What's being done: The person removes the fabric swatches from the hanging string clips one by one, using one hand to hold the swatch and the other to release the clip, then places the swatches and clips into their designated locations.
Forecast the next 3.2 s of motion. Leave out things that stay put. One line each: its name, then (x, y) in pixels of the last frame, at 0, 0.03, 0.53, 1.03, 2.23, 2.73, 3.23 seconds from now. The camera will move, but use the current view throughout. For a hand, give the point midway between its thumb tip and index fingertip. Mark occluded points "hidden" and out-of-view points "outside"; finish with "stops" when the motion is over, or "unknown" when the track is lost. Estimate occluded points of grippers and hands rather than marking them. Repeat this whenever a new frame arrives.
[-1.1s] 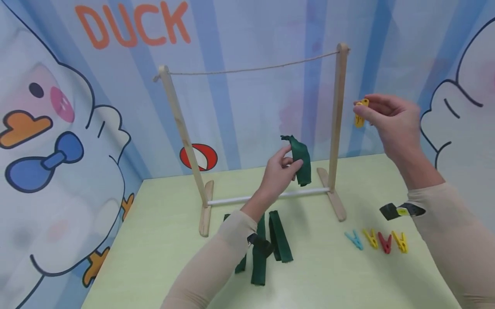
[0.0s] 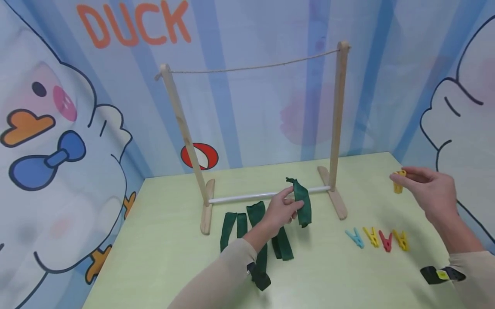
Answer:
green fabric swatch: (302, 203) (303, 204) (302, 219) (301, 225) (297, 231) stops
yellow clothespin: (399, 181) (401, 182) (406, 193) (418, 218) hidden hidden (420, 242)
left hand: (295, 190) (295, 191) (295, 205) (293, 211) (288, 222) stops
right hand: (384, 171) (385, 172) (390, 183) (400, 204) unknown

